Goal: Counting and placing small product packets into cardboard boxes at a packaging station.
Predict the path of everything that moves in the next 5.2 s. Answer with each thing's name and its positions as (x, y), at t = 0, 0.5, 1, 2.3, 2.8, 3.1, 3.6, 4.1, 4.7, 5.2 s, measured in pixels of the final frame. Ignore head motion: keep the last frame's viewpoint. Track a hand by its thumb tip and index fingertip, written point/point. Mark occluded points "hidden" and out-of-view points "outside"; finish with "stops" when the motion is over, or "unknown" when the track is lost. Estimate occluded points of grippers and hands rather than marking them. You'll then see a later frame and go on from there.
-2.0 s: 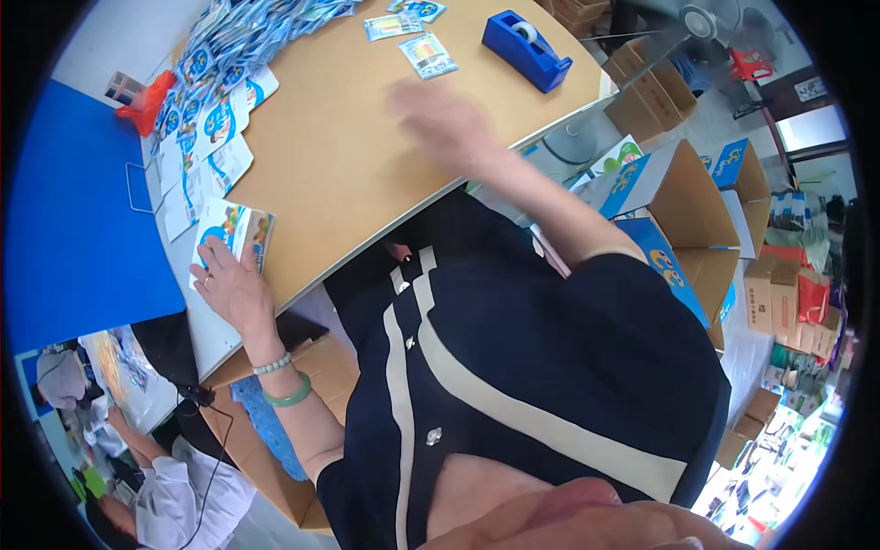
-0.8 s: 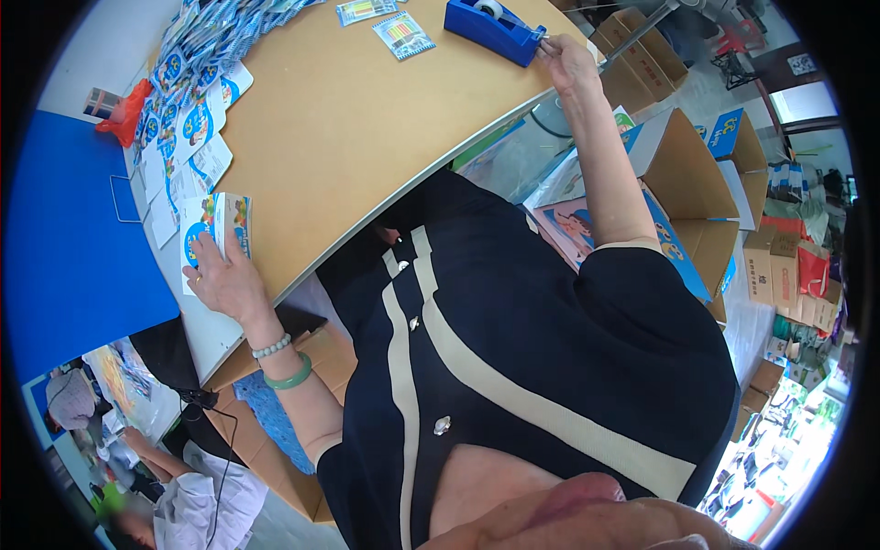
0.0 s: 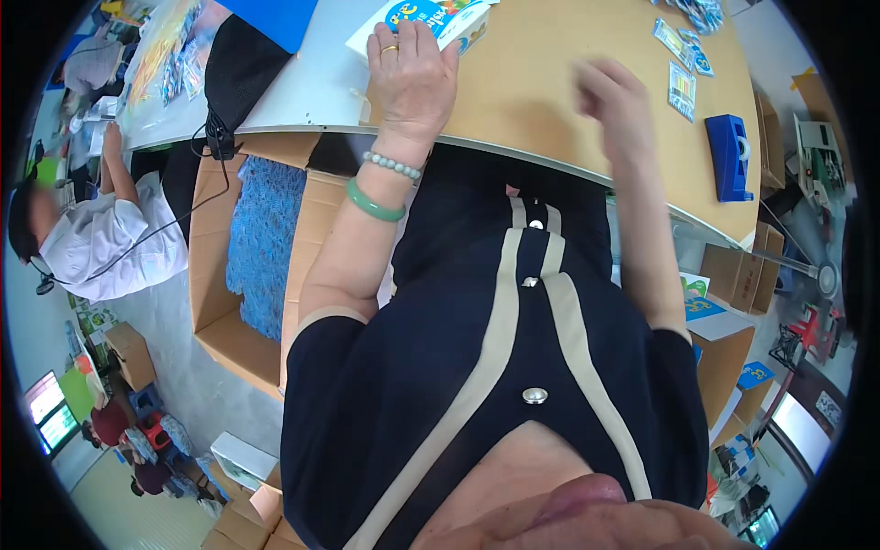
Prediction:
closed printed product box: (424, 23) (409, 34) (417, 25) (760, 384) (725, 352) (692, 331) (679, 335) (669, 347) hidden hidden
left hand: (451, 48)/(422, 26) (434, 66)/(423, 44) (448, 48)/(435, 42) (727, 291)/(748, 288) (684, 251)/(692, 250) (685, 246)/(694, 244) (685, 264)/(693, 260) (686, 260)/(697, 257) (490, 1)/outside outside
right hand: (580, 68)/(575, 75) (444, 44)/(446, 52) (467, 51)/(474, 53) (759, 385)/(768, 379) (713, 358)/(727, 350) (687, 334)/(703, 321) (683, 346)/(675, 347) (669, 372)/(669, 370) (684, 232)/(682, 214) outside

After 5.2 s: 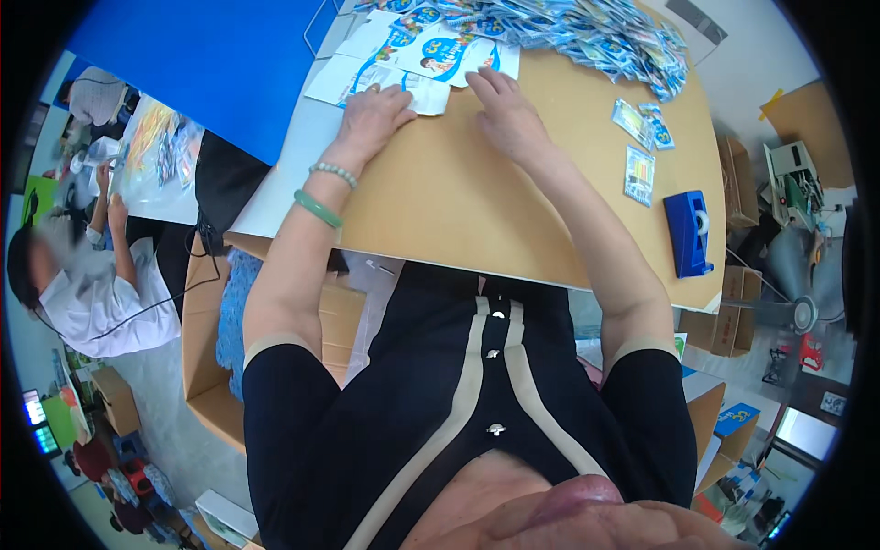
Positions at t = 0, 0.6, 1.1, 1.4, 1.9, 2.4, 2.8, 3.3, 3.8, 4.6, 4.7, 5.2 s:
white and blue folding box with flip lid: (437, 55) (443, 47) (473, 154) (490, 130) (518, 107) (522, 155) (487, 169) (556, 208) (613, 65) (490, 150) (493, 145) (486, 149)
left hand: (418, 112)/(415, 99) (305, 126)/(236, 102) (399, 180)/(416, 162) (441, 187)/(461, 165) (485, 179)/(465, 139) (435, 128)/(435, 125) (420, 135)/(386, 111) (507, 313)/(476, 271) (506, 437)/(503, 425) (483, 194)/(462, 171) (498, 208)/(508, 183) (505, 214)/(509, 188)
right hand: (484, 107)/(471, 76) (493, 6)/outside (574, 155)/(571, 131) (483, 284)/(479, 255) (619, 219)/(618, 204) (650, 208)/(651, 177) (599, 230)/(593, 204) (675, 271)/(667, 237) (642, 270)/(655, 234) (528, 193)/(530, 165) (532, 198)/(529, 172) (579, 165)/(583, 136)

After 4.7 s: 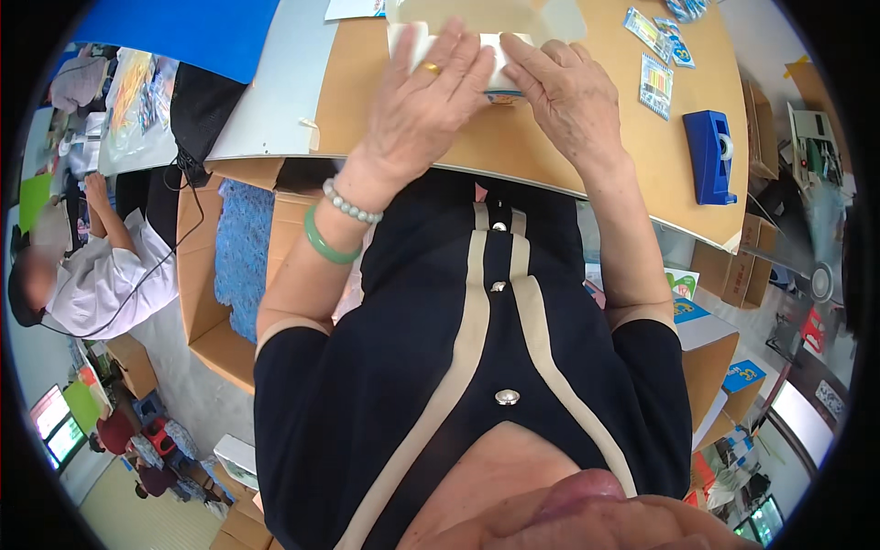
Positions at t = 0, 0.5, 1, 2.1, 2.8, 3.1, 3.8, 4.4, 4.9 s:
white and blue folding box with flip lid: (481, 41) (474, 46) (467, 45) (474, 65) (481, 74) (486, 90) (374, 102) (355, 92) (269, 51)
left hand: (475, 79)/(479, 39) (488, 92)/(488, 58) (369, 7)/outside (390, 26)/(412, 13) (404, 29)/(408, 31) (392, 70)/(408, 71) (353, 306)/(360, 307) (297, 320)/(269, 321) (268, 111)/(261, 93)
right hand: (520, 70)/(512, 40) (574, 33)/(577, 6) (514, 42)/(509, 20) (459, 46)/(451, 13) (470, 75)/(448, 31) (492, 87)/(479, 28) (369, 153)/(345, 104) (331, 127)/(337, 100) (408, 16)/outside

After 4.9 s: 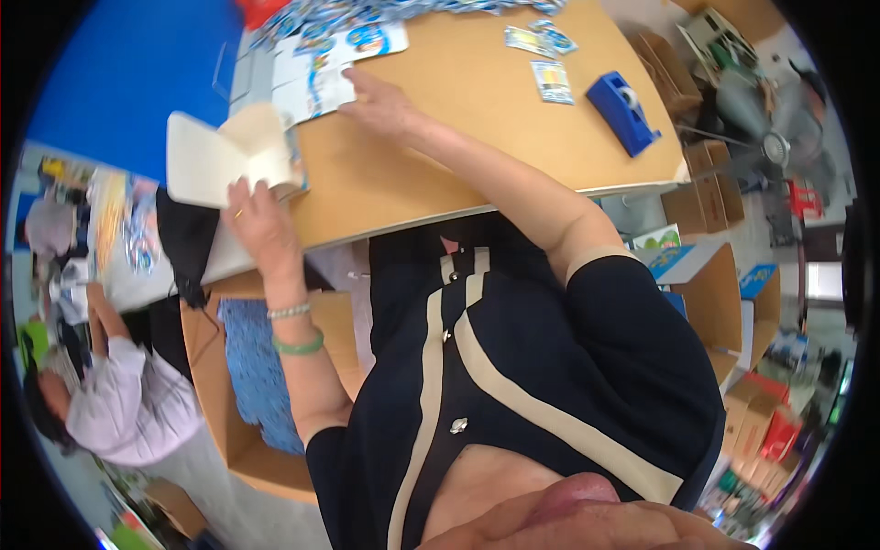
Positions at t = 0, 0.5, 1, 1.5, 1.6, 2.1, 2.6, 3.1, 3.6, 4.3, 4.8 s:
stack of blue and white packets: (538, 40) (514, 33) (408, 130) (420, 132) (419, 131) (414, 110) (385, 104) (390, 106) (382, 150) (384, 160) (372, 161)
loose handful of blue packets: hidden hidden hidden hidden hidden hidden outside outside (491, 70) (499, 70) (512, 71)
left hand: (270, 195)/(262, 181) (371, 174)/(376, 156) (391, 158)/(381, 151) (411, 159)/(392, 149) (420, 156)/(405, 151) (412, 104)/(418, 100) (388, 107)/(384, 95) (392, 107)/(392, 96) (381, 138)/(379, 126) (382, 149)/(384, 141) (367, 149)/(366, 146)
right hand: (360, 98)/(362, 69) (507, 41)/(519, 27) (431, 132)/(428, 107) (426, 139)/(437, 123) (430, 132)/(438, 115) (448, 143)/(441, 113) (489, 23)/outside (497, 3)/outside (541, 82)/(527, 54) (474, 73)/(473, 57) (460, 105)/(455, 87)

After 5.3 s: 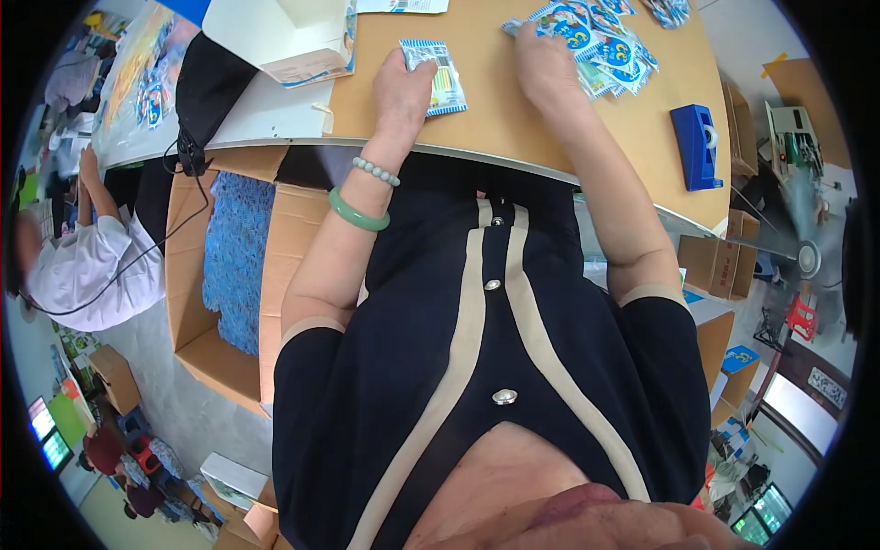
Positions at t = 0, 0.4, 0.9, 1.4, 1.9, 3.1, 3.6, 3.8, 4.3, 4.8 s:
stack of blue and white packets: (435, 77) (463, 71) (455, 76) (430, 79) (469, 62) (457, 65) (476, 65) (483, 64) (472, 66) (474, 65)
left hand: (428, 60)/(426, 62) (467, 66)/(457, 68) (466, 87)/(451, 89) (446, 90)/(437, 90) (473, 58)/(447, 51) (469, 43)/(441, 50) (475, 47)/(448, 51) (480, 49)/(449, 49) (466, 50)/(439, 53) (469, 51)/(439, 52)
right hand: (532, 57)/(534, 47) (488, 74)/(495, 54) (466, 111)/(468, 88) (453, 122)/(445, 103) (576, 39)/(574, 14) (484, 90)/(493, 64) (514, 86)/(508, 61) (623, 27)/(623, 9) (626, 43)/(625, 44) (617, 79)/(631, 80)

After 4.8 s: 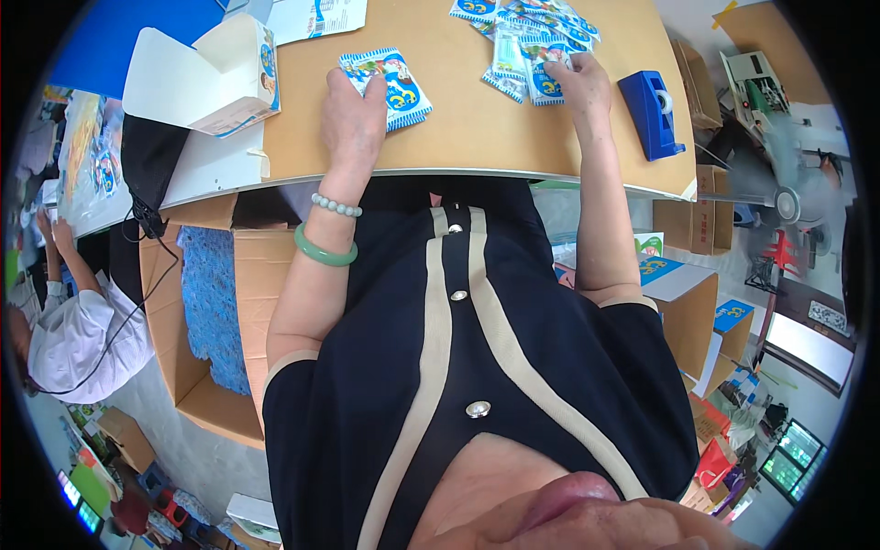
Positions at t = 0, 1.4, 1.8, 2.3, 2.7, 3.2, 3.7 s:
left hand: (379, 76)/(352, 83) (387, 83)/(343, 89) (395, 74)/(349, 81) (397, 84)/(348, 80) (392, 83)/(346, 82) (385, 93)/(339, 92) (384, 114)/(374, 112)
right hand: (549, 65)/(566, 62) (524, 49)/(548, 36) (390, 97)/(398, 73) outside outside outside (404, 132)/(407, 96)

